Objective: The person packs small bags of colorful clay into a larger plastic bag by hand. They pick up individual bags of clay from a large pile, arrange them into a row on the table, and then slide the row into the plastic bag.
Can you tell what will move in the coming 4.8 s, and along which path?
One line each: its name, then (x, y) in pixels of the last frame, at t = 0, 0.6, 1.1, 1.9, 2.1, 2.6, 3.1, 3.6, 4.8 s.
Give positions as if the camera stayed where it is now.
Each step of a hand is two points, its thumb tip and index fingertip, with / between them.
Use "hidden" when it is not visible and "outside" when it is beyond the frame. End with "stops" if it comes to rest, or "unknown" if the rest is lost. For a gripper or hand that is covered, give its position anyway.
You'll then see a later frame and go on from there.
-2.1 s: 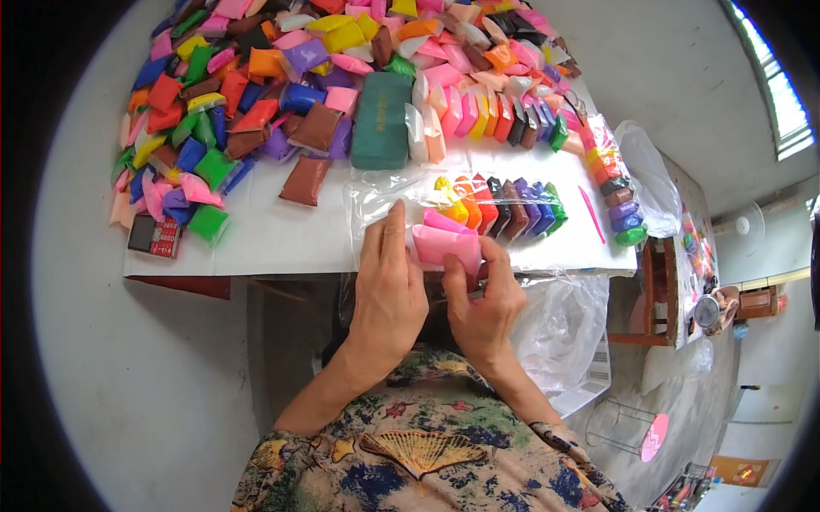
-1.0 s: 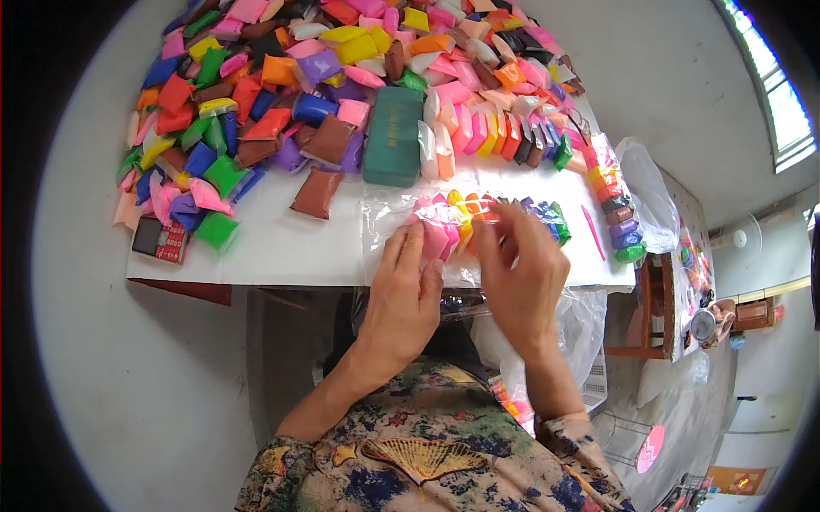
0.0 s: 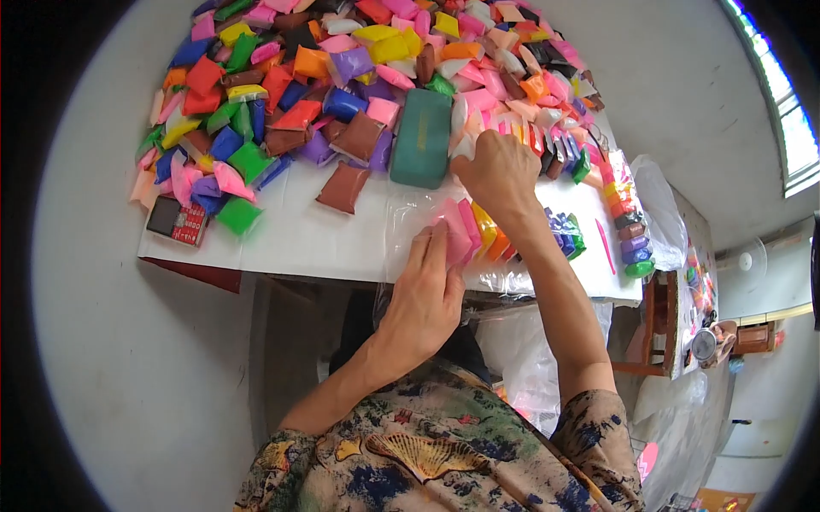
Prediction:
clear plastic bag of colorful clay packets: (489, 237) (507, 225) (506, 237) (497, 236) (500, 235) (498, 231) stops
pair of pink clay packets: (457, 230) (465, 213) stops
pair of white and peach clay packets: (464, 143) (478, 255) (470, 264) (441, 240) (436, 225) (432, 211) (443, 207) stops
left hand: (449, 265)/(444, 222) (435, 269)/(439, 213) (438, 291)/(427, 231) (421, 309)/(413, 309) (422, 306)/(416, 306) (416, 306)/(412, 304) (408, 304)/(405, 308) (404, 302)/(401, 310) (469, 312)/(479, 311)
right hand: (459, 161)/(484, 159) (482, 267)/(504, 237) (462, 278)/(489, 252) (428, 262)/(460, 260) (422, 245)/(454, 250) (413, 240)/(435, 256) (439, 274)/(451, 272) (434, 261)/(436, 250) (498, 266)/(498, 261)

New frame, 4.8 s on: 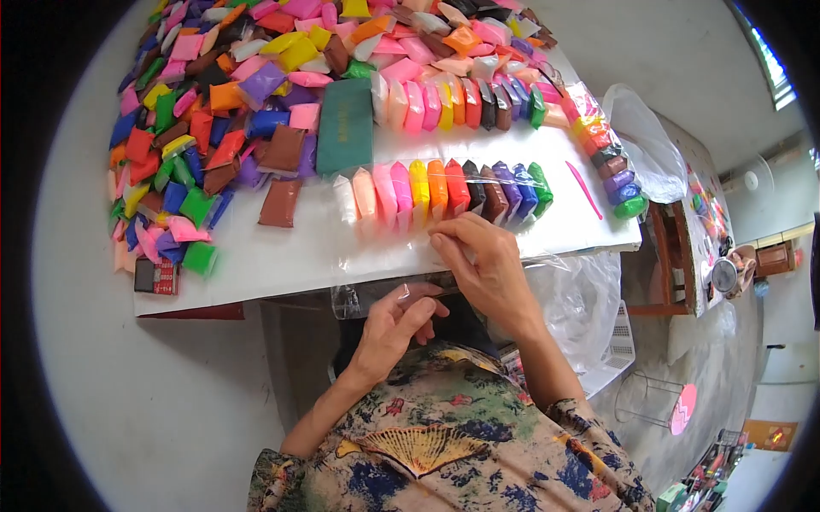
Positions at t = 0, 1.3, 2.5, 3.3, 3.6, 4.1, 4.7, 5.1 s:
clear plastic bag of colorful clay packets: (438, 198) (442, 197) (445, 194) (456, 194) (464, 184) (468, 194) (460, 190) (460, 187)
left hand: (425, 298)/(441, 293) (434, 293)/(450, 300) (421, 220)/(420, 179) (440, 217)/(443, 181) (455, 223)/(470, 189) (455, 225)/(472, 195) (445, 229)/(467, 201) (466, 263)/(467, 200)
right hand: (439, 244)/(440, 237) (500, 224)/(501, 221) (492, 213)/(491, 175) (492, 207)/(498, 194) (496, 209)/(498, 189) (497, 281)/(501, 202) (495, 263)/(491, 244) (495, 246)/(498, 233)

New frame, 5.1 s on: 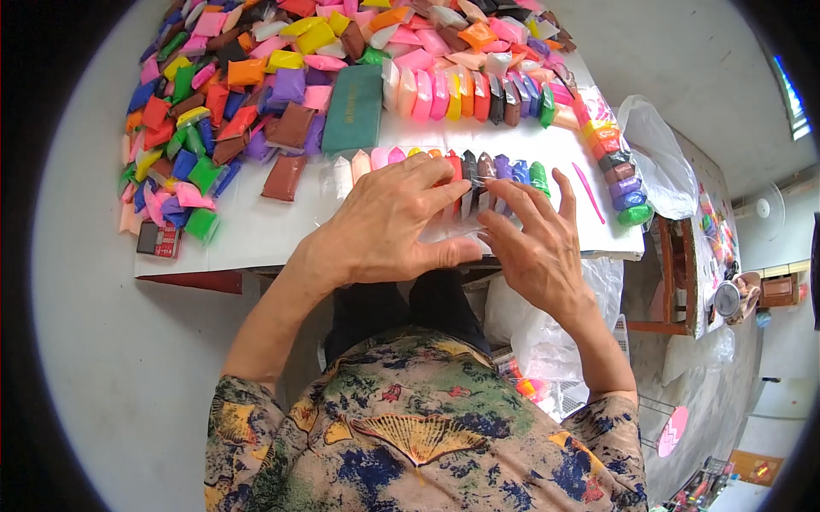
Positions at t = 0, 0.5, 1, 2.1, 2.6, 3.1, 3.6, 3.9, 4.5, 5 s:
clear plastic bag of colorful clay packets: (457, 173) (459, 174) (453, 185) (449, 190) (447, 191) (452, 185) (453, 185) (453, 185) (452, 186) (444, 192)
pair of pink clay packets: (387, 157) (387, 157) hidden (393, 212) (383, 206) (386, 207) (390, 200) (390, 197) (390, 199) (397, 194)
pair of white and peach clay packets: (351, 173) (351, 173) hidden hidden hidden hidden hidden (363, 207) stops
left hand: (456, 248)/(463, 186) (434, 234)/(442, 194) (435, 184)/(417, 181) (422, 173)/(397, 165) (420, 173)/(392, 167) (419, 172)/(396, 164) (419, 172)/(392, 169) (416, 171)/(392, 167) (420, 173)/(395, 173) (372, 146)/(375, 157)
right hand: (489, 236)/(492, 222) (490, 210)/(495, 205) (495, 182)/(503, 187) (462, 176)/(510, 178) (441, 178)/(492, 166) (512, 171)/(522, 169) (527, 178)/(532, 179) (531, 174)/(548, 179) (496, 165)/(498, 165) (458, 183)/(438, 167)

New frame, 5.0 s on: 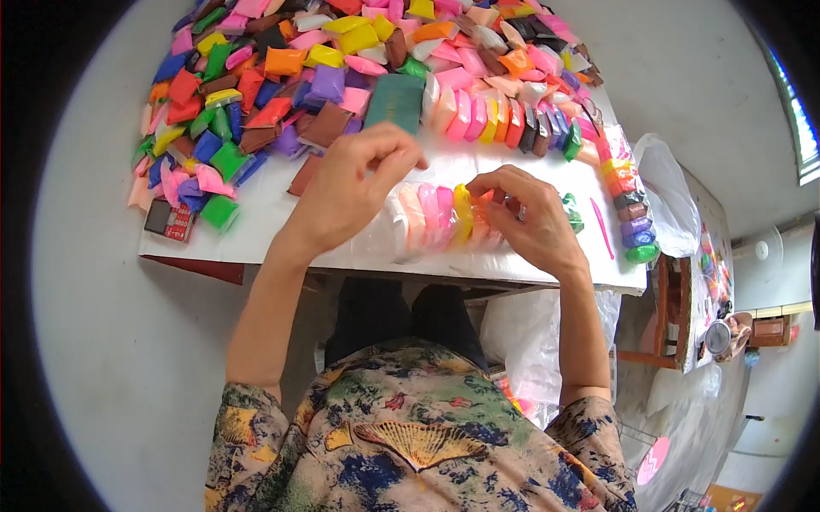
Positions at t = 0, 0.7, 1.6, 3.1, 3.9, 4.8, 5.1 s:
clear plastic bag of colorful clay packets: (477, 216) (462, 224) (461, 221) (480, 212) (488, 212) (492, 207) (493, 207)
pair of white and peach clay packets: (404, 219) (407, 213) (400, 218) (408, 201) (408, 198) (411, 207) (413, 210)
left hand: (420, 164)/(418, 174) (427, 273)/(412, 221) (362, 207)/(360, 210) (419, 244)/(426, 213) (407, 249)/(425, 210) (427, 247)/(413, 186) (429, 240)/(411, 192)
right hand: (491, 210)/(475, 191) (436, 208)/(440, 200) (440, 206)/(446, 194) (553, 234)/(564, 217) (555, 229)/(569, 206) (562, 227)/(580, 174) (555, 226)/(577, 179)

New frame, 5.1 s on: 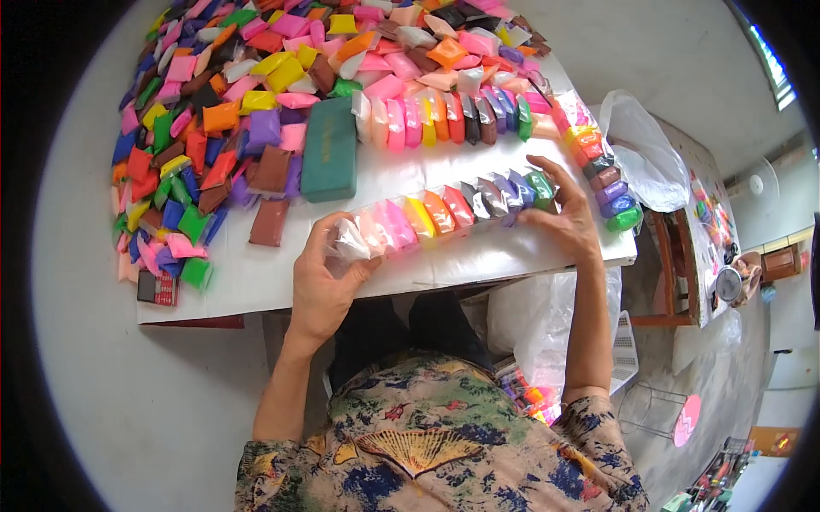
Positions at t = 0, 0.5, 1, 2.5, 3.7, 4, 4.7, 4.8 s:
clear plastic bag of colorful clay packets: (441, 212) (442, 216) (429, 218) (441, 232) (446, 231) (445, 227) (448, 206) (448, 205)
pair of pink clay packets: (393, 225) (392, 227) (393, 226) (396, 230) (404, 228) (406, 229) (410, 212) (409, 211)
pair of white and peach clay packets: (360, 236) (357, 238) (358, 234) (357, 231) (366, 229) (371, 235) (374, 218) (375, 217)
left hand: (380, 261)/(354, 218) (379, 263)/(352, 224) (362, 274)/(322, 214) (392, 280)/(391, 244) (344, 280)/(331, 260) (335, 255)/(343, 262) (367, 260)/(348, 220) (371, 258)/(350, 219)
right hand: (515, 216)/(531, 159) (506, 227)/(544, 143) (496, 236)/(501, 159) (504, 249)/(516, 219) (512, 258)/(526, 215) (523, 236)/(527, 191) (528, 229)/(536, 159) (525, 229)/(532, 157)

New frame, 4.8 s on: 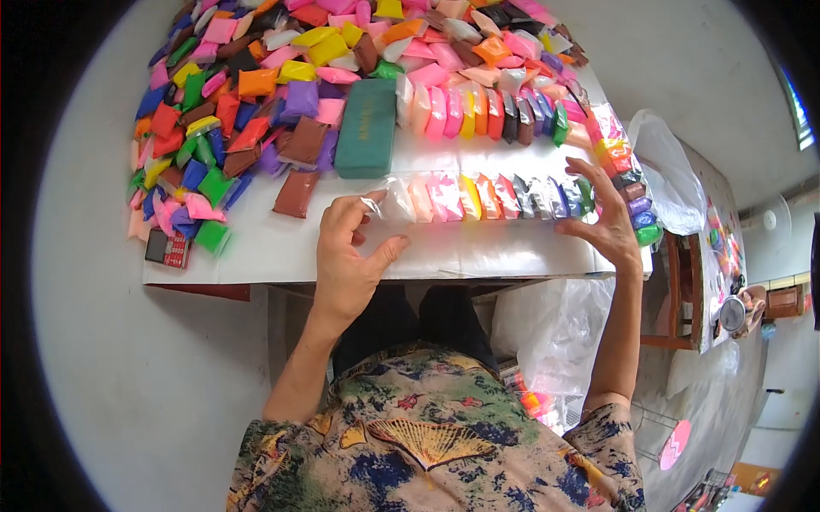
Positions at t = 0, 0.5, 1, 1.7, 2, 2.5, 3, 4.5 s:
clear plastic bag of colorful clay packets: (484, 197) (489, 198) (490, 199) (502, 202) (501, 210) (491, 212) (484, 214) (501, 250)
pair of pink clay packets: (445, 198) (447, 198) (451, 205) (448, 188) (445, 197) (429, 186) (429, 206) (451, 232)
pair of white and peach clay packets: (410, 200) (412, 202) (411, 195) (411, 184) (414, 186) (392, 188) (393, 206) (414, 219)
left hand: (403, 240)/(385, 198) (394, 235)/(388, 200) (446, 226)/(455, 161) (453, 240)/(467, 200) (433, 237)/(442, 202) (452, 239)/(453, 199) (373, 233)/(362, 198) (390, 239)/(391, 192)
right hand: (553, 231)/(568, 162) (556, 228)/(569, 164) (545, 232)/(549, 162) (497, 236)/(501, 213) (553, 235)/(563, 216) (518, 234)/(528, 208) (577, 227)/(598, 205) (569, 294)/(587, 266)

